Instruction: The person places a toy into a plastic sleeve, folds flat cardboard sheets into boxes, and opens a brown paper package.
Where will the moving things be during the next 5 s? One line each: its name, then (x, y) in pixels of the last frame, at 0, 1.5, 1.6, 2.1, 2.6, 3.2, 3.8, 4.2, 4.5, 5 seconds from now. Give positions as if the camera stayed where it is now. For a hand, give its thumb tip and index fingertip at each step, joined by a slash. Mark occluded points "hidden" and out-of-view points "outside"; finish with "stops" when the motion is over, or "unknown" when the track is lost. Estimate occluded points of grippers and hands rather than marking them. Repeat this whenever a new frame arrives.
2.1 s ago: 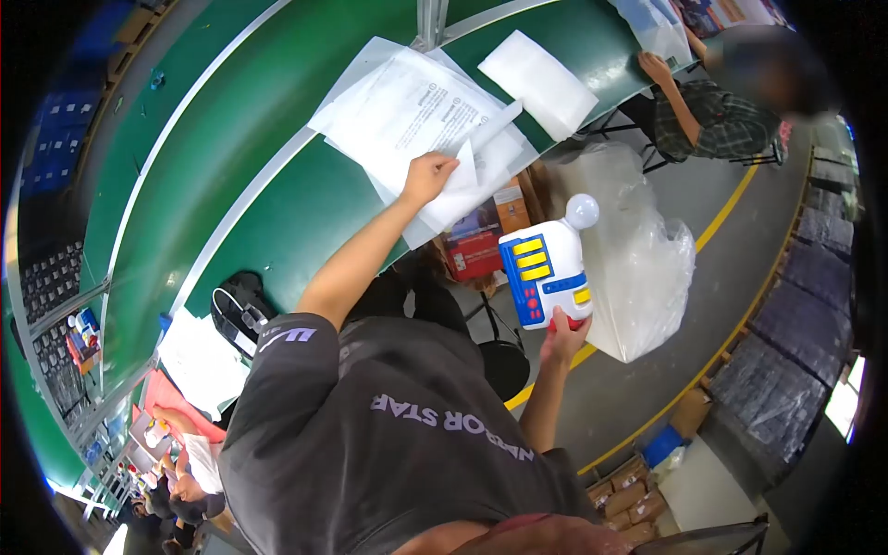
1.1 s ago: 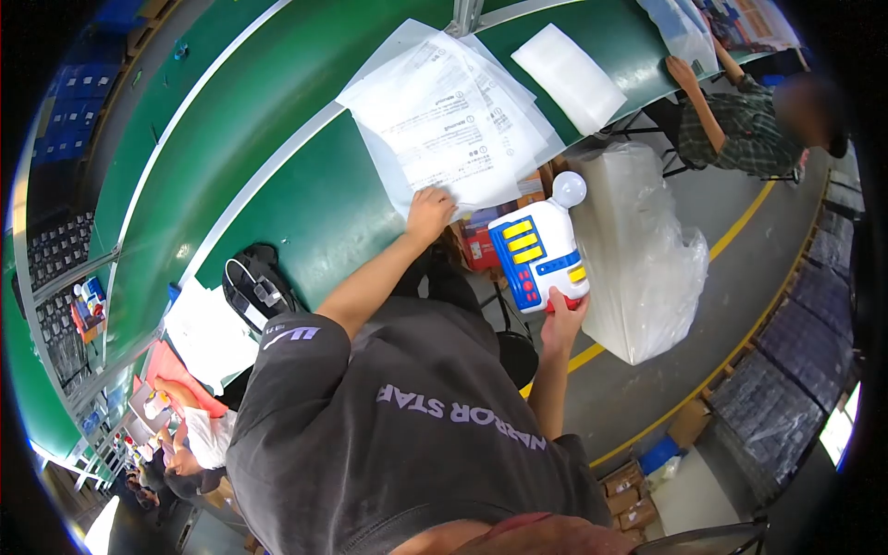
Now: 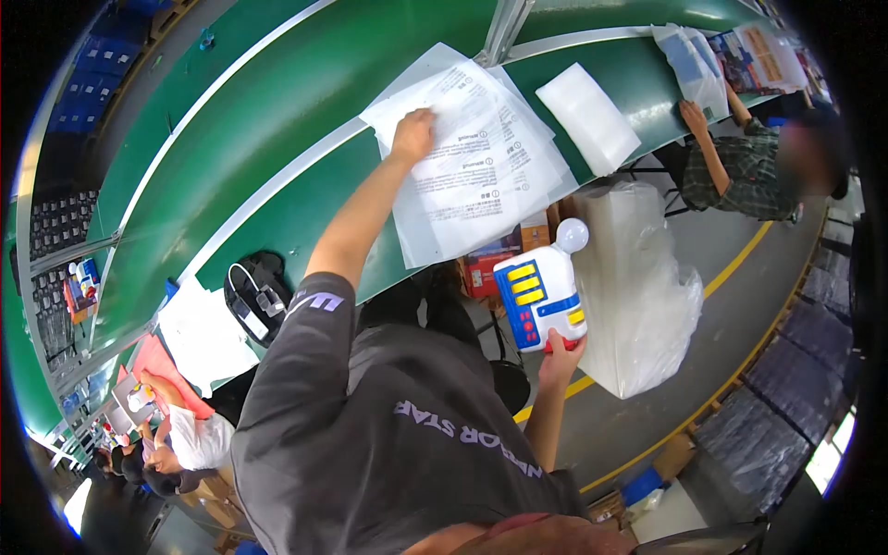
white and blue toy with yellow stripes: (541, 297) (545, 278) (546, 279) (547, 274) (541, 268) (517, 270) (501, 240) (502, 229) (494, 222) (482, 219)
translucent printed plastic sleeve: (402, 111) (390, 162) (399, 198) (406, 202) (397, 189) (425, 180) (432, 171) (438, 159) (441, 160) (437, 147)
left hand: (430, 130)/(433, 118) (409, 225)/(417, 222) (443, 245)/(442, 243) (455, 240)/(445, 239) (404, 219)/(403, 214) (446, 216)/(441, 213) (442, 226)/(448, 215) (437, 227)/(435, 223) (444, 224)/(443, 219) (416, 190)/(415, 182)
right hand: (552, 330)/(579, 321) (563, 314)/(589, 294) (563, 314)/(589, 293) (565, 305)/(590, 290) (559, 299)/(583, 279) (548, 292)/(558, 261) (535, 256)/(536, 240) (533, 248)/(534, 235) (525, 243)/(519, 233) (521, 239)/(500, 233)

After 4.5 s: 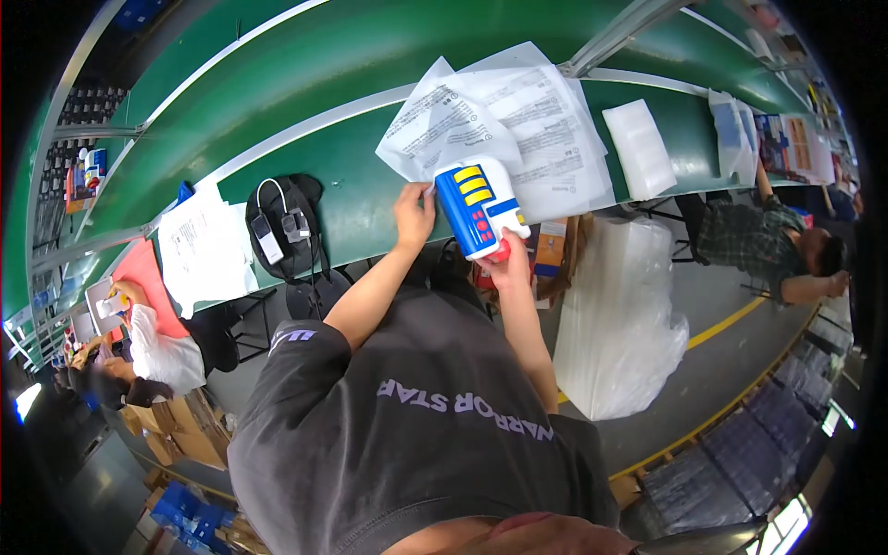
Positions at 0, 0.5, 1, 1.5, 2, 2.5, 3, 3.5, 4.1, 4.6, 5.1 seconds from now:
white and blue toy with yellow stripes: (479, 205) (467, 194) (472, 189) (472, 187) (470, 186) (453, 187) (431, 226) (415, 230) (413, 231) (413, 228) (447, 133)
translucent printed plastic sleeve: (443, 128) (442, 114) (450, 113) (445, 113) (451, 113) (466, 114) (467, 149) (451, 165) (442, 186) (416, 221) (447, 131)
left hand: (428, 191)/(429, 186) (410, 150)/(412, 144) (415, 155)/(417, 151) (434, 156)/(433, 154) (444, 173)/(442, 172) (431, 171)/(418, 167) (387, 183)/(390, 175) (369, 190)/(378, 182) (371, 189)/(385, 187) (353, 186)/(365, 188) (384, 97)/(393, 97)
right hand: (505, 230)/(503, 225) (502, 223)/(483, 216) (499, 220)/(487, 213) (490, 216)/(489, 210) (491, 216)/(482, 209) (461, 226)/(487, 217) (481, 205)/(535, 167) (472, 214)/(463, 193) (443, 223)/(441, 224) (461, 224)/(457, 213) (490, 109)/(483, 106)

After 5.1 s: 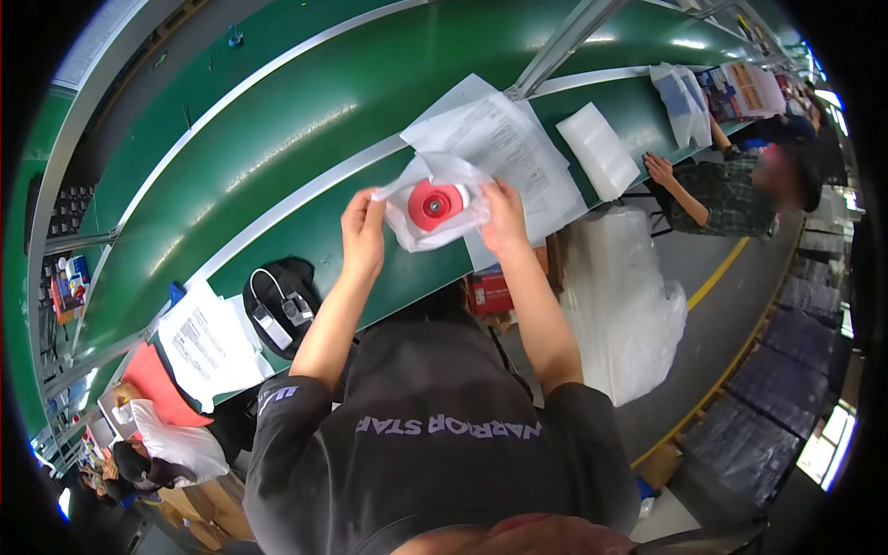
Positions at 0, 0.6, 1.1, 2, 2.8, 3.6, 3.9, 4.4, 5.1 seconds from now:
white and blue toy with yellow stripes: (436, 204) (306, 67) (380, 62) (490, 97) stops
translucent printed plastic sleeve: (434, 201) (346, 100) (372, 99) (477, 73) stops
blue, red and orange cardboard box: (490, 289) (490, 289) (490, 289) (490, 289) (521, 278) (524, 285) (554, 299) (617, 356) (418, 350)
left hand: (379, 196)/(387, 192) (347, 112)/(351, 111) (385, 116)/(394, 94) (469, 250)/(471, 236) (450, 348)/(451, 345) (450, 352)/(448, 349) (472, 337)/(473, 331) (560, 317)/(548, 282) (319, 300)/(325, 296)
right hand: (480, 184)/(471, 180) (372, 55)/(370, 59) (396, 64)/(399, 67) (506, 360)/(506, 360) (513, 319)/(522, 321) (514, 324)/(516, 328) (539, 331)/(541, 337) (604, 411)/(606, 413) (503, 394)/(492, 364)

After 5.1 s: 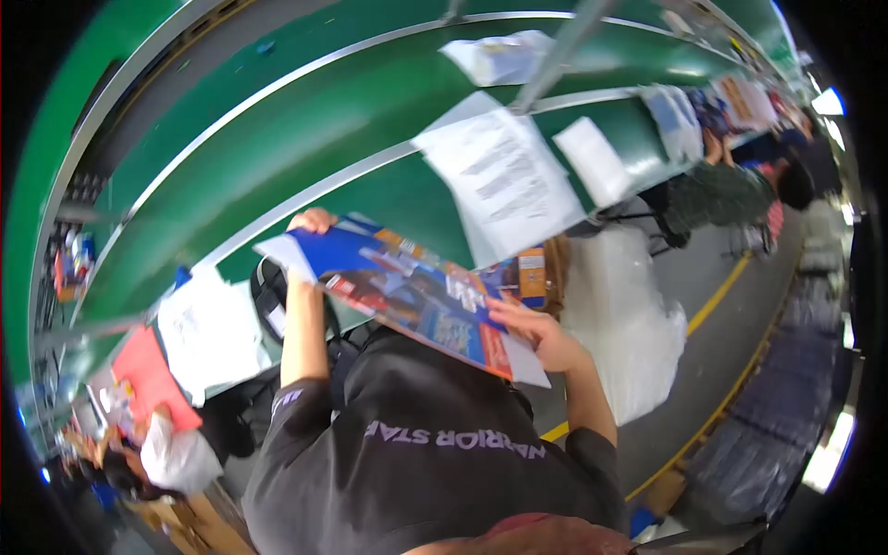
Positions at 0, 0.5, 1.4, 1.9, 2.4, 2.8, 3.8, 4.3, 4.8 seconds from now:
blue, red and orange cardboard box: (405, 296) (349, 283) (331, 208) (373, 251) (366, 269) (337, 252) (371, 247) (378, 252) (347, 257)
left hand: (305, 234)/(313, 233) (272, 234)/(302, 235) (204, 199)/(234, 213) (313, 232)/(343, 187) (358, 229)/(372, 189) (319, 211)/(335, 170) (321, 213)/(345, 174) (306, 213)/(343, 183) (321, 207)/(363, 180)
right hand: (504, 359)/(491, 318) (461, 310)/(442, 286) (410, 153)/(430, 135) (393, 116)/(412, 95) (370, 181)/(399, 125) (376, 215)/(362, 184) (405, 259)/(407, 239) (409, 275)/(436, 247) (351, 294)/(348, 267)

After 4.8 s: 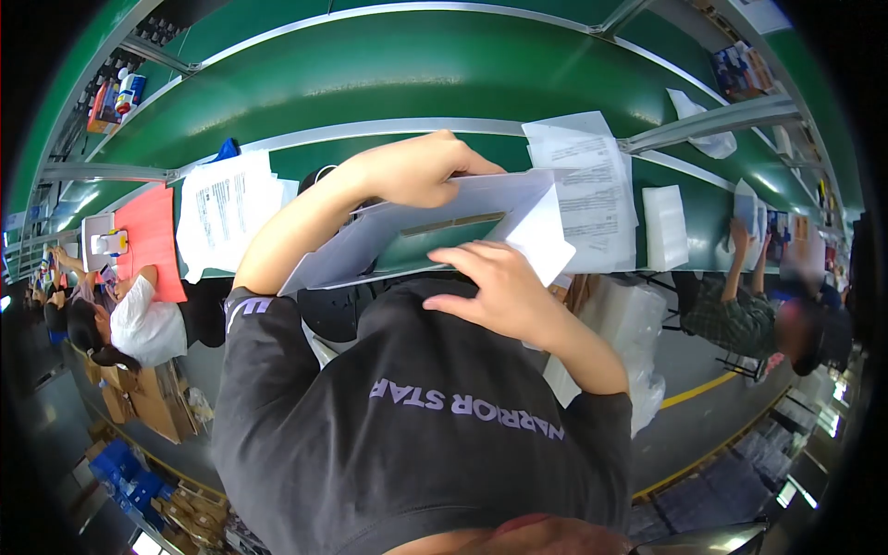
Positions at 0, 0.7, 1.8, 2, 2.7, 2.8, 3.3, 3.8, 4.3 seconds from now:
blue, red and orange cardboard box: (437, 236) (477, 243) (471, 235) (472, 230) (471, 246) (469, 248) (470, 261) stops
left hand: (446, 181)/(506, 177) (465, 230)/(501, 204) (444, 188)/(462, 174) (392, 226)/(404, 202) (424, 250)/(427, 240) (421, 259)/(425, 247) (433, 300)/(443, 259) (432, 308)/(440, 281) (432, 299)/(441, 267)
right hand: (440, 291)/(450, 261) (493, 279)/(515, 275) (497, 287)/(503, 239) (505, 268)/(505, 231) (500, 272)/(505, 265) (501, 256)/(506, 244) (488, 302)/(488, 270) (485, 304)/(488, 276) (518, 223)/(519, 217)

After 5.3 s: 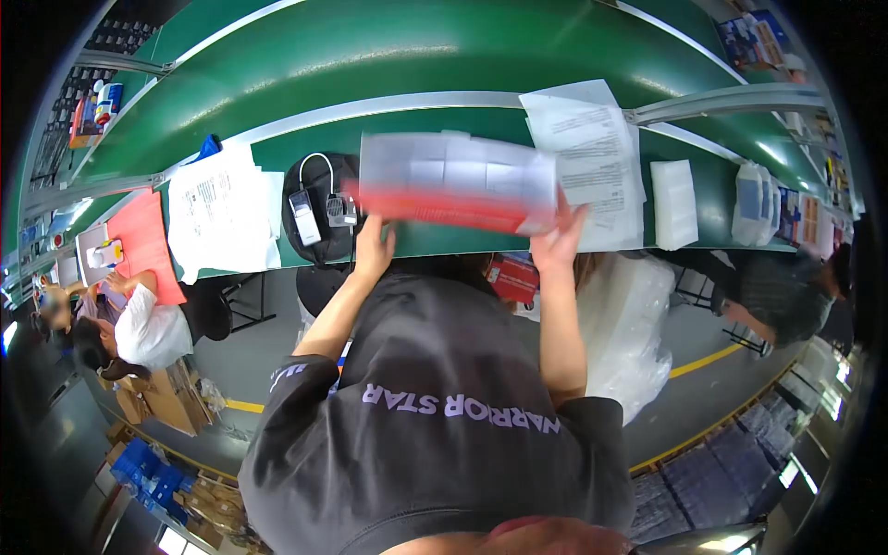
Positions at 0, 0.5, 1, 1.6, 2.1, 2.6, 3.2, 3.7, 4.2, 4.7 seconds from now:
blue, red and orange cardboard box: (455, 183) (465, 211) (438, 210) (491, 134) (485, 12) (507, 2) stops
blue, red and orange cardboard box: (516, 277) (516, 277) (516, 277) (516, 277) (516, 277) (516, 277) (516, 277) (523, 252) (535, 267) (555, 347)
left hand: (392, 233)/(388, 210) (440, 189)/(459, 188) (463, 219)/(476, 201) (420, 117)/(444, 86) (442, 8)/outside (464, 4)/outside (456, 295)/(462, 290) (425, 274)/(426, 271) (444, 290)/(446, 287) (531, 285)/(534, 269)
right hand: (584, 203)/(552, 183) (554, 211)/(554, 182) (542, 211)/(541, 182) (594, 151)/(582, 139) (588, 103)/(570, 96) (499, 337)/(492, 338) (494, 311)/(488, 310) (518, 294)/(523, 300) (529, 298)/(530, 299) (535, 408)/(541, 403)

